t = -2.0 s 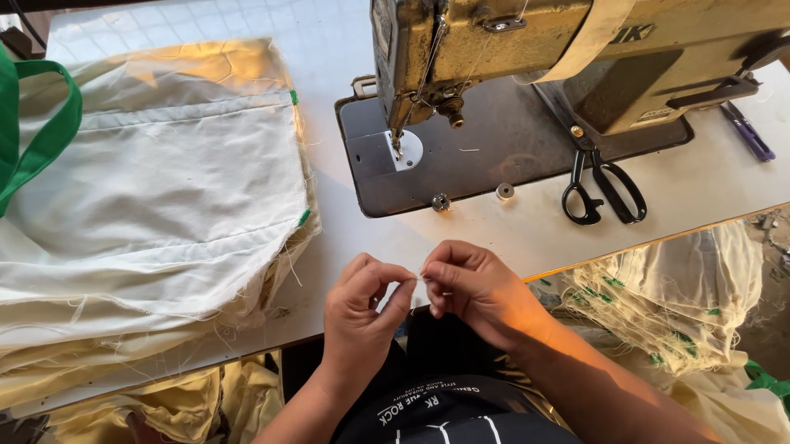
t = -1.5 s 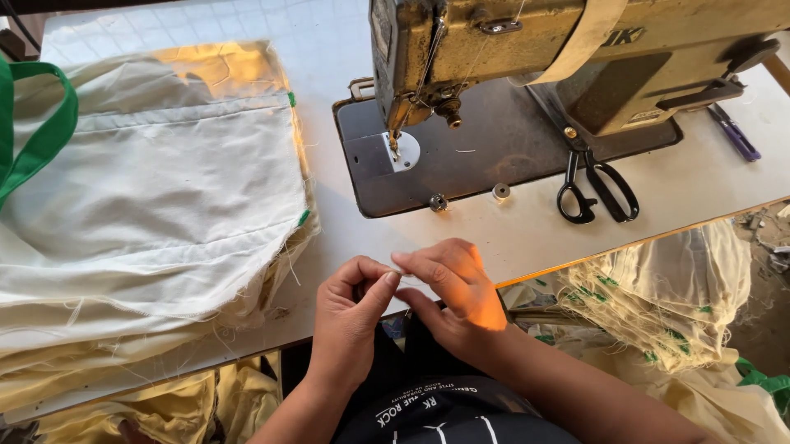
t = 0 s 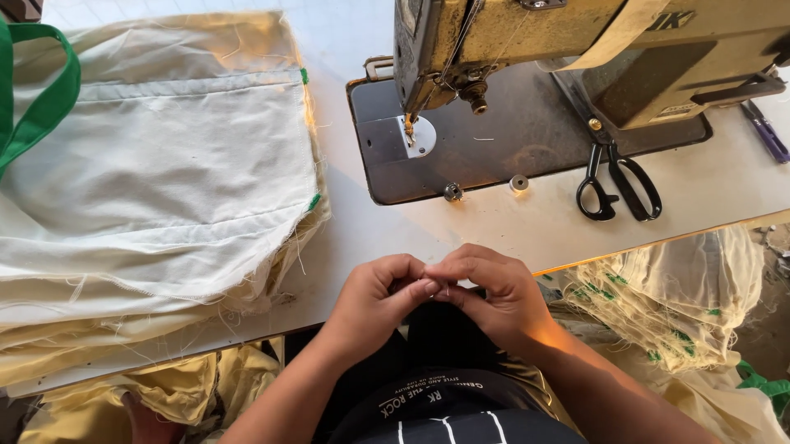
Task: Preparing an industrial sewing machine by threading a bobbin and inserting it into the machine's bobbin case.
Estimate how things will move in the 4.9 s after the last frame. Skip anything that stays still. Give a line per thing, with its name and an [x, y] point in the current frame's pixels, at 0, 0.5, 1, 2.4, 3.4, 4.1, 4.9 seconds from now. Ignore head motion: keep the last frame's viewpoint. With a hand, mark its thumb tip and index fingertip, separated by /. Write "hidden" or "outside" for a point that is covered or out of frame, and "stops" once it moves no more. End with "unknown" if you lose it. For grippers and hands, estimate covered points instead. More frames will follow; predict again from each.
short strand of white thread: [444, 289] [440, 290] [435, 292] [455, 315] [451, 291] hidden hidden
left hand: [432, 284]/[432, 289] [440, 295]/[433, 307] [429, 295]/[426, 306] [441, 292]/[441, 288] [441, 284]/[441, 285] [453, 309]/[447, 314] [450, 317]/[449, 317]
right hand: [433, 292]/[428, 275] [445, 284]/[458, 310] [440, 291]/[437, 291] [448, 294]/[447, 304] [470, 278]/[454, 284] [460, 294]/[467, 297] [462, 320]/[459, 325]

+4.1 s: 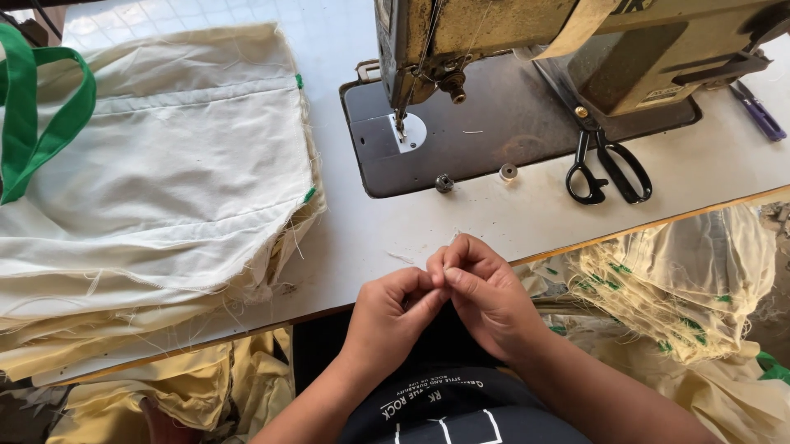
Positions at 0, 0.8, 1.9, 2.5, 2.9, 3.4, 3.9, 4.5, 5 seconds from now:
short strand of white thread: hidden hidden [433, 288] hidden hidden hidden hidden [450, 282] [442, 276]
left hand: [446, 294]/[441, 300] [440, 299]/[439, 299] [417, 280]/[414, 304] [467, 285]/[457, 309] [470, 292]/[472, 281] [451, 280]/[445, 298] [457, 291]/[456, 293] [429, 268]/[435, 271] [414, 281]/[425, 250]
right hand: [448, 275]/[455, 277] [450, 298]/[449, 305] [452, 303]/[443, 257] [479, 295]/[476, 300] [483, 287]/[478, 291] [469, 291]/[465, 297] [463, 289]/[460, 305] [462, 283]/[461, 288] [454, 274]/[455, 288]

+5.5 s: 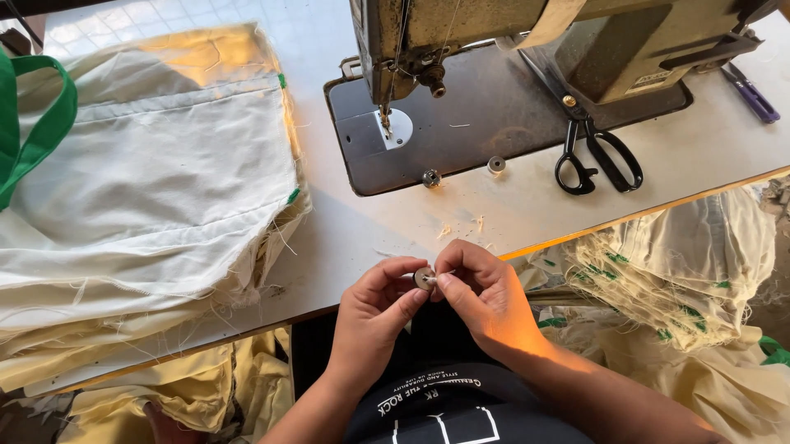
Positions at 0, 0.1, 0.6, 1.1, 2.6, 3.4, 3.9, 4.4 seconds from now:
left hand: [427, 295]/[424, 268] [424, 294]/[421, 269] [429, 296]/[427, 274] [435, 296]/[419, 277] [416, 285]/[415, 281] [428, 289]/[424, 282] [421, 292]/[419, 283] [424, 289]/[425, 288]
right hand: [444, 279]/[442, 289] [446, 281]/[446, 293] [440, 281]/[440, 295] [440, 288]/[433, 287] [428, 289]/[421, 282] [435, 287]/[434, 282] [429, 292]/[427, 290] [431, 292]/[432, 291]

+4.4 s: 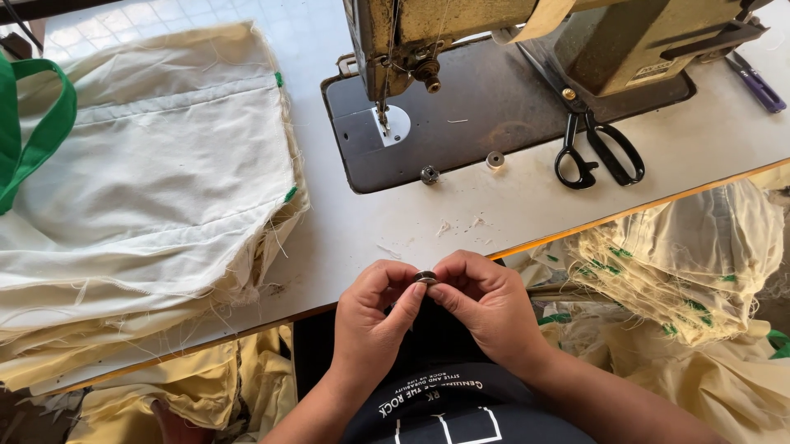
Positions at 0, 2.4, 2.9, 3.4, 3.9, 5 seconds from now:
small metal bobbin: [425, 279] [738, 5] [734, 4] outside [517, 264] hidden
right hand: [429, 288]/[430, 288] [751, 11]/[745, 21] outside outside [544, 247]/[536, 233] unknown

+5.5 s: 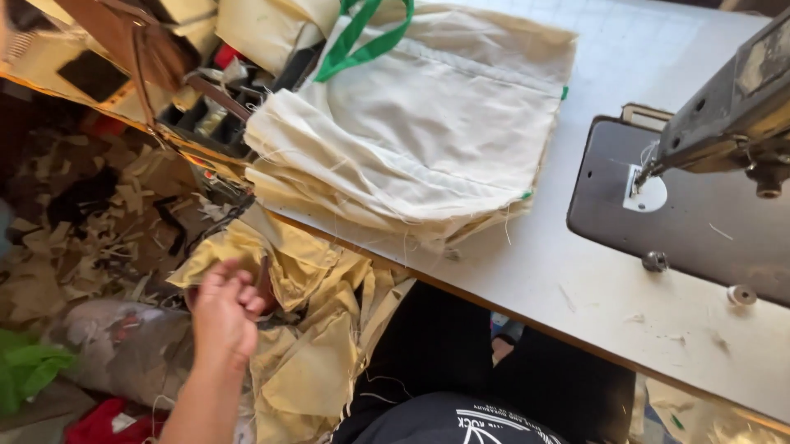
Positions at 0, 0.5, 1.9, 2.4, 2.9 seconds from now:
left hand: [239, 280]/[241, 260] [401, 253]/[403, 246] [632, 299]/[647, 285] [647, 294]/[655, 284] [665, 306]/[687, 319]

